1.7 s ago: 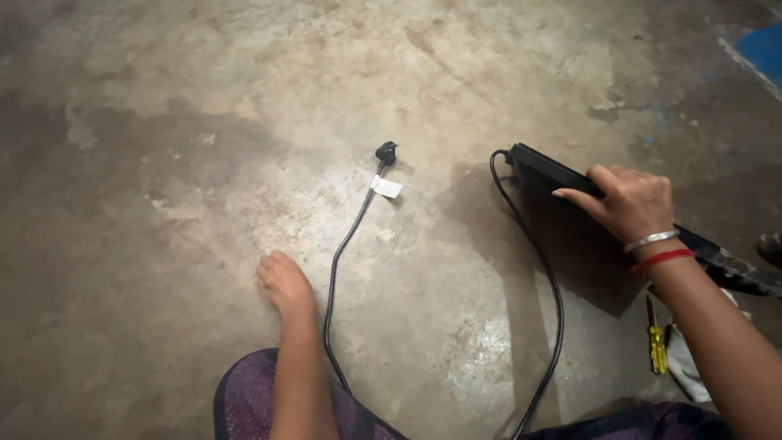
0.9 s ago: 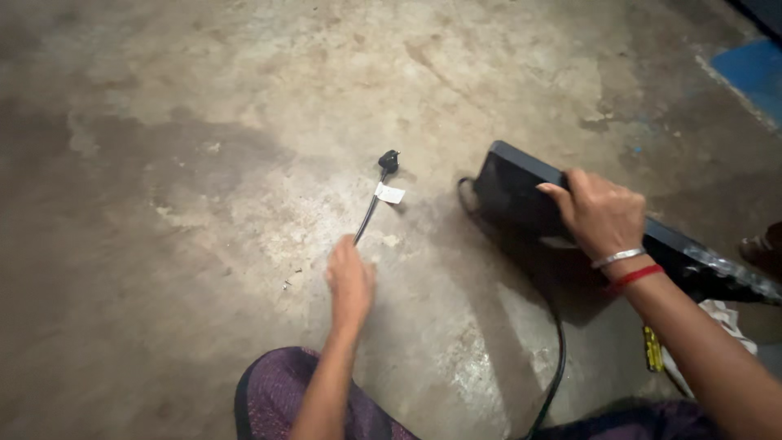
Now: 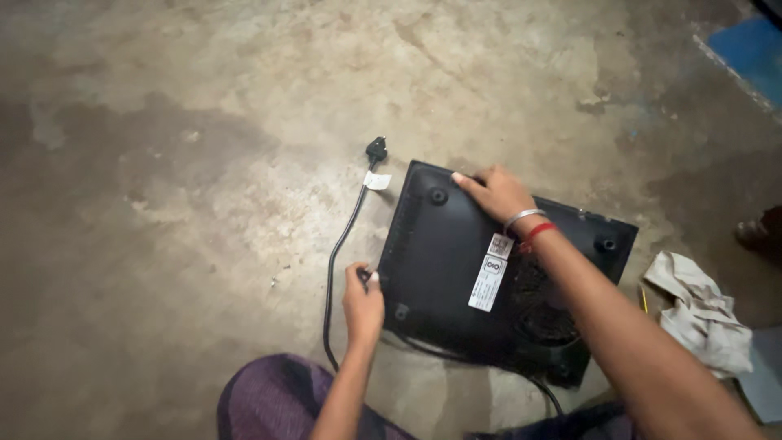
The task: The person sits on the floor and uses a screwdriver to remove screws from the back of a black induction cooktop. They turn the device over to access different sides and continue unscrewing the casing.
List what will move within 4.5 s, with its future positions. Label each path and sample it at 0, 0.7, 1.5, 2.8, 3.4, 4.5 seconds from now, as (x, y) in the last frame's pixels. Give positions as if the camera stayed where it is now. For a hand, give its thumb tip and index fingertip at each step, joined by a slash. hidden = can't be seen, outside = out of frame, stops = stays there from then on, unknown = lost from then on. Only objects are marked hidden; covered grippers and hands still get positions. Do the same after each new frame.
yellow screwdriver: (644, 302) (644, 302) (641, 303) (604, 238) (600, 240) (585, 253)
left hand: (374, 275)/(364, 263) (373, 278)/(366, 267) (441, 267)/(426, 237) (533, 255)/(526, 232) stops
right hand: (457, 177)/(472, 178) (447, 197)/(455, 199) (620, 321)/(654, 309) (596, 249)/(593, 246) (594, 250)/(588, 247) (600, 264)/(600, 265)

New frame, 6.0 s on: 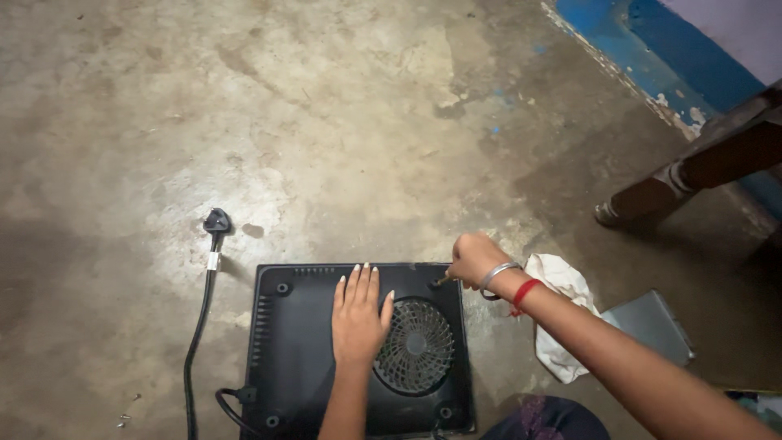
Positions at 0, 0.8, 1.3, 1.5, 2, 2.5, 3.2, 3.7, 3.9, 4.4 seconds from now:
yellow screwdriver: (450, 277) (447, 277) (450, 277) (450, 277) (448, 275) (447, 276) (444, 277) (449, 278) (452, 276) (499, 278)
right hand: (451, 270)/(462, 275) (446, 275)/(456, 268) (447, 274)/(454, 283) (454, 275)/(455, 270) (457, 284)/(455, 277) (445, 276)/(447, 275) (456, 278)/(440, 275) (469, 274)/(457, 276) (458, 271)/(458, 257) (514, 277)/(516, 276)

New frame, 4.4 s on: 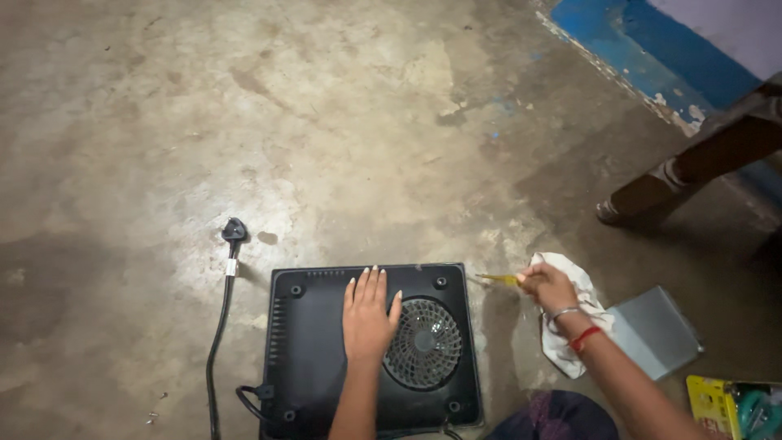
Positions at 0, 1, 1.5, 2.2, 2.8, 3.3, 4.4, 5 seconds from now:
black induction cooktop: (370, 348) (380, 346) (406, 321) (147, 437) outside outside (246, 422) (394, 319)
left hand: (398, 292)/(379, 271) (319, 335)/(272, 328) (332, 315)/(325, 299) (132, 241)/(169, 214) (74, 332)/(124, 331) (182, 333)/(187, 324) (124, 395)/(128, 398) (264, 304)/(271, 298)
right hand: (519, 279)/(522, 277) (471, 307)/(467, 322) (461, 267)/(483, 271) (85, 381)/(145, 288) outside/(81, 396) outside/(121, 404) (171, 422)/(188, 325) (372, 276)/(388, 248)

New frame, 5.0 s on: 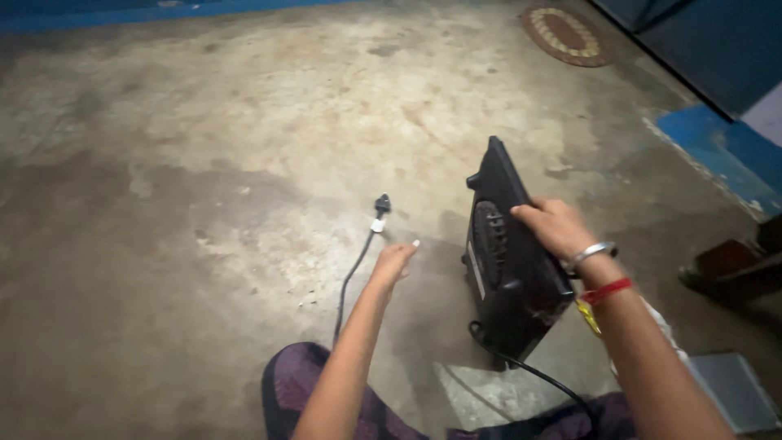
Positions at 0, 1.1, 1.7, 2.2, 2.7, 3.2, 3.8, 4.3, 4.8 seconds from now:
black induction cooktop: (513, 259) (479, 302) (460, 301) (468, 304) stops
black power cord with plug: (337, 332) (337, 332) (467, 336) (504, 423) (463, 346) (478, 235) (478, 218) (442, 120) (401, 146)
left hand: (414, 247)/(414, 252) (395, 286)/(393, 284) (416, 306)/(408, 298) (383, 280)/(385, 280) (448, 261)/(452, 245) (366, 333)/(371, 324) (368, 306)/(368, 305) (369, 142)/(344, 105) (423, 236)/(413, 192)
right hand: (516, 209)/(522, 207) (570, 319)/(559, 332) (532, 330)/(532, 341) (497, 346)/(482, 352) (476, 221)/(461, 224) (511, 179)/(502, 173) (541, 180)/(532, 180) (500, 189)/(500, 195) (448, 166)/(462, 160)

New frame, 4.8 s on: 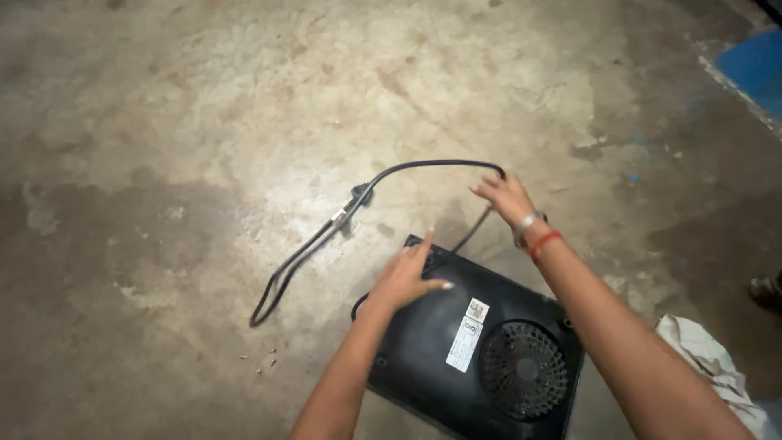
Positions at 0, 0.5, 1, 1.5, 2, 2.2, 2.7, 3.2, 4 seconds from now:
black induction cooktop: (474, 348) (474, 348) (474, 348) (474, 348) (474, 348) (474, 348) (474, 348) (474, 348) (490, 339)
black power cord with plug: (409, 165) (427, 178) (362, 153) (263, 222) (236, 219) (239, 218) (240, 198) stops
left hand: (444, 288)/(428, 228) (332, 314)/(334, 304) (191, 183)/(190, 176) (29, 315)/outside (113, 365)/(88, 369) (105, 338)/(72, 348) (308, 241)/(280, 213) (406, 338)/(401, 303) (385, 325)/(380, 327)
right hand: (474, 186)/(490, 172) (506, 164)/(516, 179) (491, 172)/(507, 198) (372, 244)/(370, 189) (384, 287)/(382, 254) (395, 291)/(402, 246) (552, 299)/(592, 249) (639, 402)/(683, 365) (596, 392)/(594, 370)

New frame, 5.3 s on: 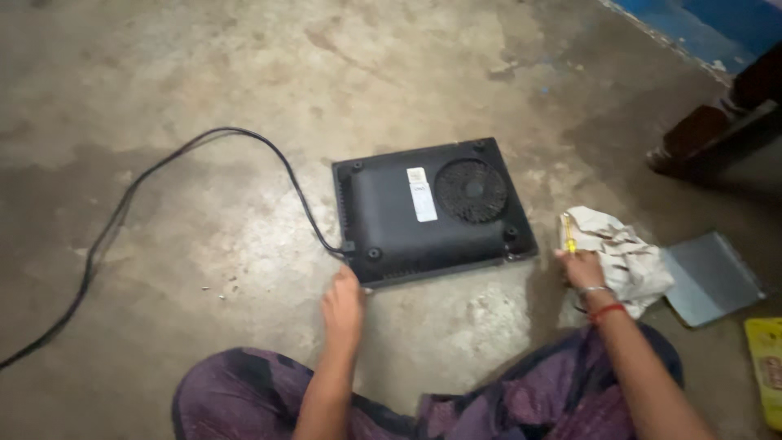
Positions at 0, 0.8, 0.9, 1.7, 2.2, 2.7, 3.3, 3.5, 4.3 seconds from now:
black induction cooktop: (430, 211) (446, 196) (446, 196) (446, 196) (446, 196) (446, 196) (446, 196) (446, 196) (434, 187)
yellow screwdriver: (571, 241) (543, 229) (544, 229) (528, 223) (531, 226) (533, 227) (558, 237) (558, 237) (557, 231)
left hand: (360, 288)/(348, 278) (501, 245)/(499, 242) (496, 247)/(490, 247) (493, 254)/(489, 242) (499, 251)/(495, 247) (494, 247)/(488, 242) (496, 253)/(488, 240) (506, 241)/(508, 237) (509, 228)/(508, 221)
right hand: (557, 253)/(561, 259) (516, 252)/(529, 249) (517, 252)/(530, 251) (501, 253)/(530, 246) (504, 256)/(528, 248) (513, 246)/(528, 245) (520, 251)/(540, 254) (519, 250)/(537, 258) (530, 238)/(547, 240)

